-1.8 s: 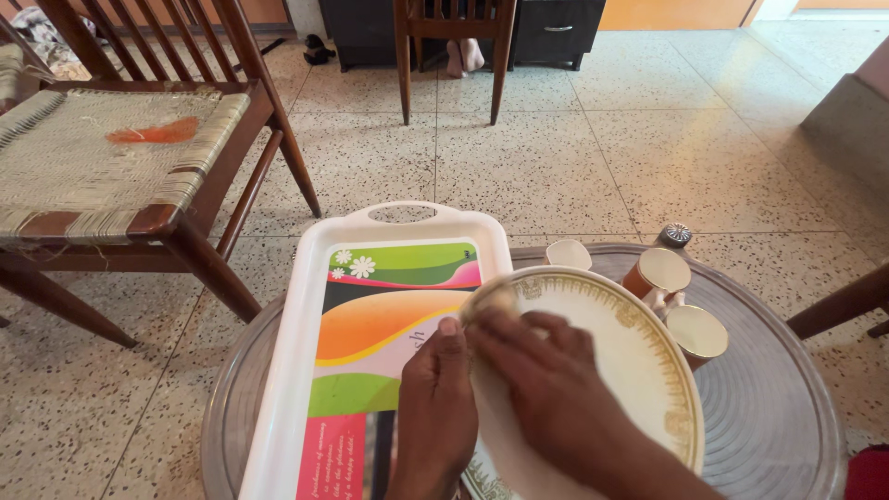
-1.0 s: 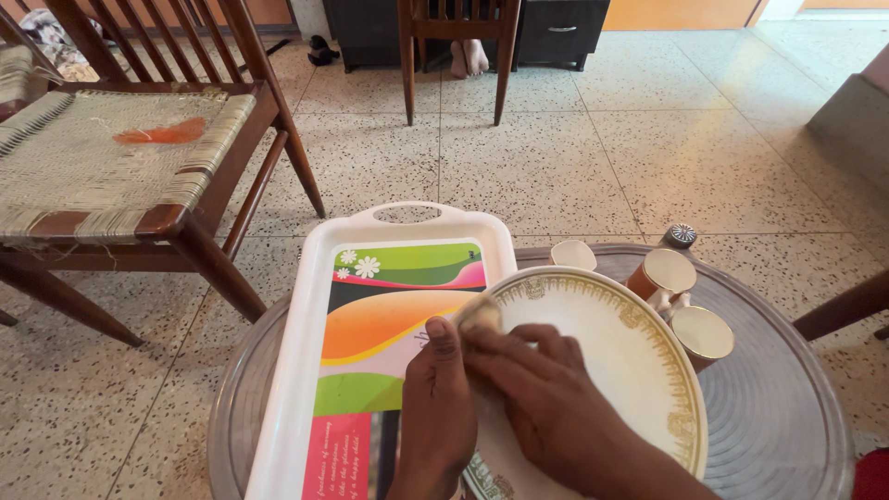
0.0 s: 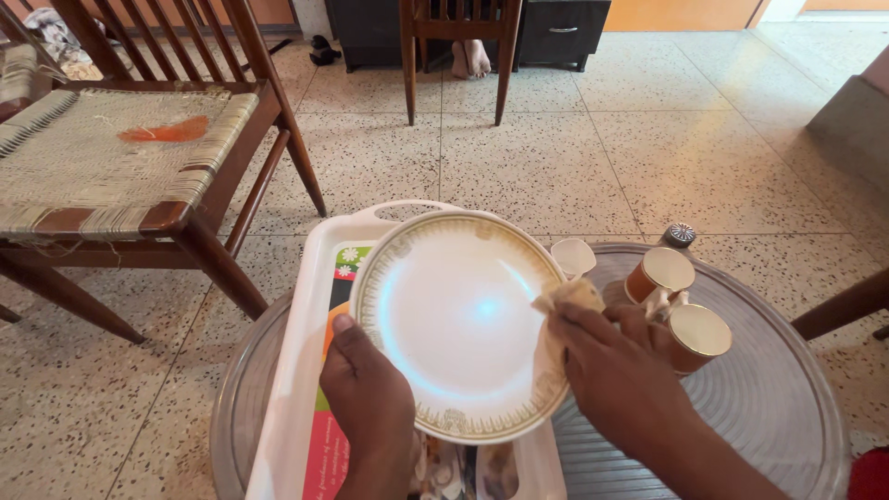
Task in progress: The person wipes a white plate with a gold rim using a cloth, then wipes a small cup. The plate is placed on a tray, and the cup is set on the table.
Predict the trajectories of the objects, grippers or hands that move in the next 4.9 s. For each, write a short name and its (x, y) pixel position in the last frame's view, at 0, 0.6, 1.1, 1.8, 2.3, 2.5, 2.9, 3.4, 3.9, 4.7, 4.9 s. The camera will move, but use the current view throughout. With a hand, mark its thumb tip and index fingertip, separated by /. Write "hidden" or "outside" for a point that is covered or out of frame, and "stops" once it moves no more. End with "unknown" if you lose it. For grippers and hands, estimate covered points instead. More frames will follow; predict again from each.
white plate with gold rim: (464, 326) (429, 299) (531, 358) (486, 346) (518, 350) (527, 354) (537, 362) (526, 354) (509, 336) (508, 334) (534, 348)
beige cloth: (564, 317) (521, 354) (463, 320) (450, 388) (463, 359) (475, 355) (472, 364) (466, 368) (490, 327) (481, 328) (480, 292)
left hand: (337, 318)/(386, 323) (303, 332)/(355, 316) (398, 314)/(451, 321) (364, 309)/(410, 319) (393, 310)/(434, 342) (402, 315)/(443, 337) (413, 319)/(454, 338) (399, 315)/(441, 331) (385, 307)/(422, 346) (387, 309)/(428, 337) (408, 307)/(439, 348)
right hand: (570, 362)/(554, 319) (541, 399)/(522, 362) (484, 396)/(449, 348) (489, 465)/(445, 431) (496, 419)/(455, 379) (506, 395)/(479, 352) (490, 411)/(469, 360) (480, 401)/(458, 363) (500, 387)/(483, 326) (490, 389)/(481, 326) (492, 345)/(483, 284)

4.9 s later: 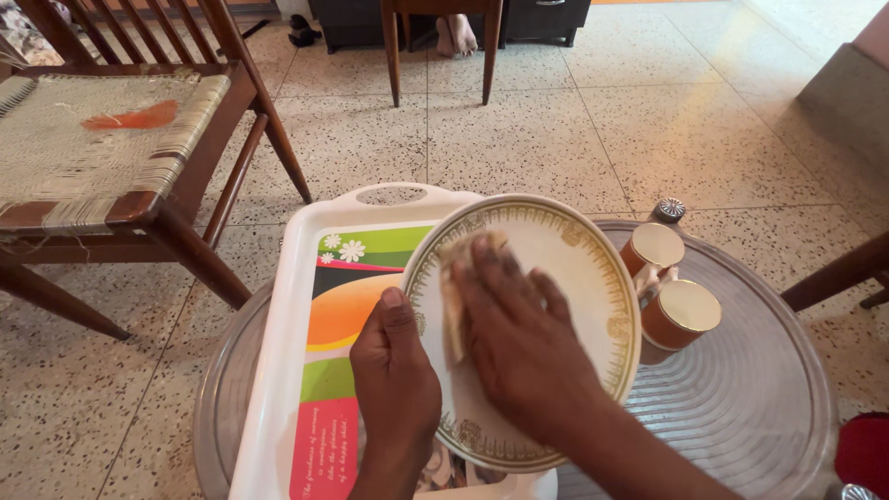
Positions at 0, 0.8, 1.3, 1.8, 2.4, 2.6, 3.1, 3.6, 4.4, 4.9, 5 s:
white plate with gold rim: (521, 331) (520, 341) (482, 317) (535, 356) (443, 305) (426, 297) (424, 289) (449, 298) (458, 263) (431, 261) (432, 263)
beige cloth: (464, 275) (434, 294) (546, 263) (452, 275) (543, 307) (496, 355) (507, 341) (524, 360) (490, 339) (495, 345) (476, 343)
left hand: (389, 293)/(424, 334) (389, 298)/(427, 319) (369, 290)/(403, 320) (416, 302)/(447, 311) (337, 296)/(369, 309) (316, 304)/(352, 318) (305, 307)/(347, 317) (340, 298)/(367, 291) (447, 308)/(454, 297) (370, 293)/(371, 278) (426, 307)/(421, 285)
right hand: (477, 330)/(466, 266) (461, 355)/(431, 293) (549, 305)/(547, 250) (462, 345)/(447, 279) (551, 342)/(546, 290) (514, 415)/(490, 363) (534, 375)/(502, 340) (531, 380)/(526, 367) (486, 362)/(487, 345) (500, 359)/(497, 346) (483, 365)/(482, 349)

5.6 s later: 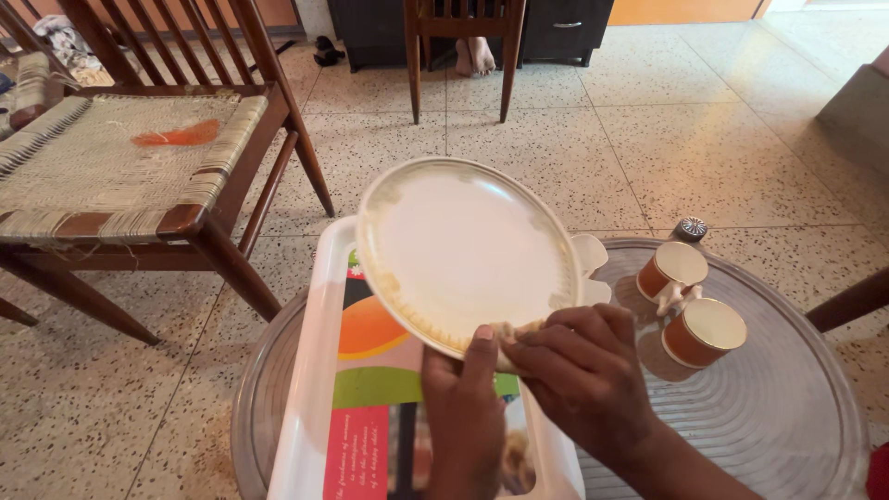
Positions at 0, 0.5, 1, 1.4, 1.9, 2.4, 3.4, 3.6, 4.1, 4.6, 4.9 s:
white plate with gold rim: (469, 264) (467, 272) (449, 285) (446, 277) (458, 275) (461, 275) (478, 270) (461, 261) (473, 305) (559, 372) (571, 375)
beige cloth: (514, 343) (505, 351) (525, 342) (513, 343) (502, 352) (500, 354) (503, 358) (527, 339) (613, 289) (553, 302) (543, 292)
left hand: (474, 324)/(480, 313) (444, 324)/(432, 306) (398, 328)/(410, 317) (393, 330)/(415, 326) (414, 335)/(439, 338) (410, 329)/(426, 318) (456, 334)/(456, 310) (403, 321)/(404, 298) (371, 307)/(402, 315) (442, 312)/(482, 349) (445, 315)/(489, 356)
right hand: (513, 365)/(513, 350) (511, 366)/(511, 353) (527, 352)/(530, 340) (514, 349)/(517, 342) (506, 365)/(508, 352) (507, 370)/(503, 355) (504, 385)/(501, 367) (530, 347)/(530, 342) (629, 301)/(622, 275) (579, 317)/(586, 263) (543, 349)/(542, 289)

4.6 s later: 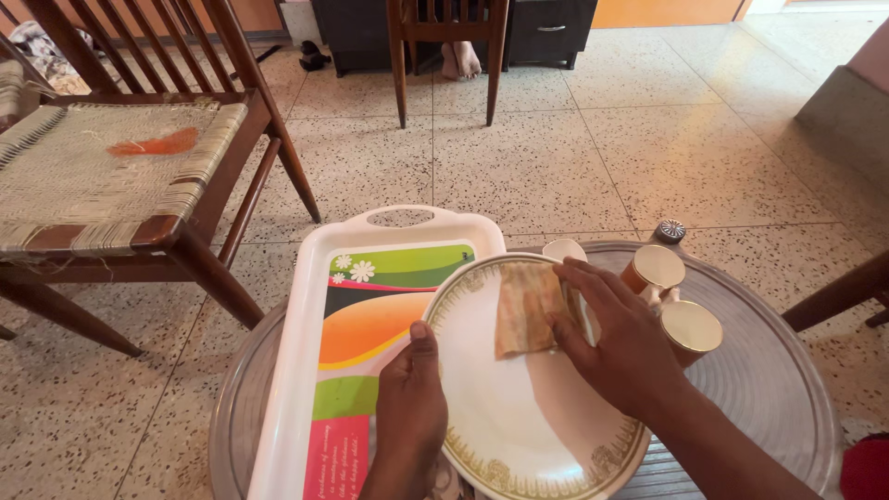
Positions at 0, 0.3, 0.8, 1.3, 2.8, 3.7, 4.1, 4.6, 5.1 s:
white plate with gold rim: (538, 378) (549, 381) (546, 387) (461, 334) (489, 350) (543, 378) (477, 334) (517, 365) (506, 356)
beige cloth: (531, 308) (521, 298) (507, 289) (488, 371) (555, 307) (463, 324) (536, 333) (501, 299) (456, 359)
left hand: (420, 320)/(462, 356) (423, 324)/(469, 363) (445, 335)/(469, 349) (366, 329)/(398, 331) (396, 322)/(429, 335) (447, 330)/(472, 339) (389, 322)/(416, 333) (428, 326)/(447, 331) (416, 326)/(446, 335)
right hand: (557, 323)/(563, 269) (522, 356)/(519, 296) (515, 351)/(507, 298) (509, 428)/(489, 403) (562, 363)/(555, 314) (477, 412)/(461, 354) (548, 379)/(526, 340) (528, 345)/(504, 294) (487, 444)/(451, 388)

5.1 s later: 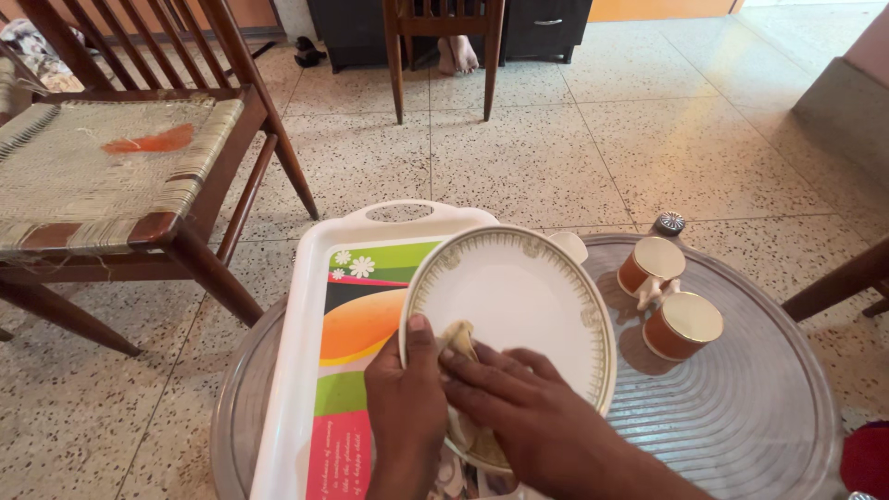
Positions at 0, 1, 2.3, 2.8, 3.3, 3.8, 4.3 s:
white plate with gold rim: (507, 349) (508, 350) (519, 352) (526, 364) (447, 306) (491, 298) (496, 284)
beige cloth: (457, 353) (533, 288) (532, 297) (507, 300) (479, 383) (550, 324) (560, 311)
left hand: (416, 320)/(446, 328) (396, 313)/(441, 334) (415, 311)/(459, 328) (424, 317)/(460, 333) (365, 331)/(391, 328) (414, 303)/(363, 291) (452, 353)/(460, 315)
right hand: (489, 437)/(452, 382) (556, 335)/(532, 286) (528, 355)/(526, 293) (525, 358)/(505, 306) (504, 448)/(483, 400) (560, 338)/(563, 338) (561, 322)/(562, 318)

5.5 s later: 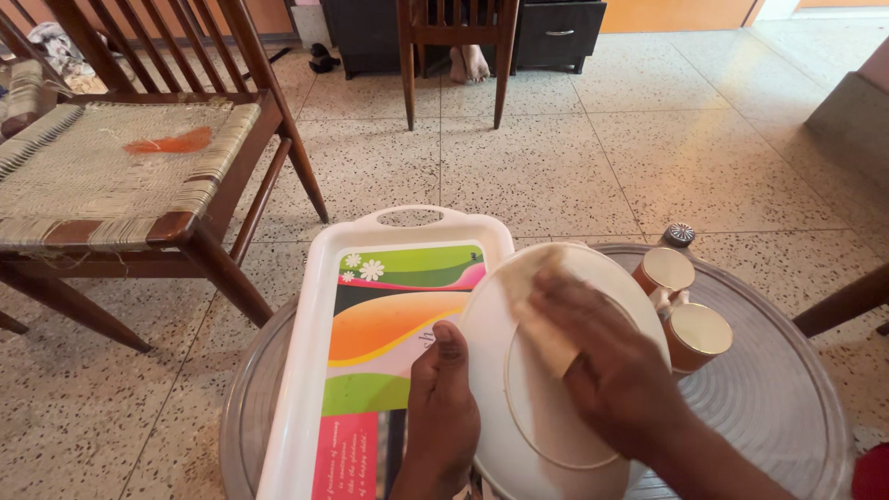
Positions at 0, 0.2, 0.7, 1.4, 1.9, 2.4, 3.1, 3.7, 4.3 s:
white plate with gold rim: (563, 375) (565, 374) (568, 378) (458, 318) (500, 327) (537, 312) (544, 275) (439, 247) (548, 343)
beige cloth: (539, 303) (486, 380) (548, 287) (550, 332) (521, 337) (600, 280) (570, 341) (547, 388) (555, 292)
left hand: (441, 326)/(502, 341) (429, 329)/(498, 339) (458, 329)/(504, 338) (326, 330)/(371, 312) (371, 320)/(414, 307) (521, 353)/(507, 331) (470, 341)/(426, 292) (374, 315)/(401, 297) (424, 312)/(474, 337)
right hand: (583, 355)/(538, 302) (532, 424)/(477, 384) (562, 339)/(549, 276) (562, 377)/(553, 327) (566, 389)/(521, 338) (610, 312)/(599, 266) (653, 290)/(630, 290) (542, 357)/(534, 379) (553, 349)/(560, 289)

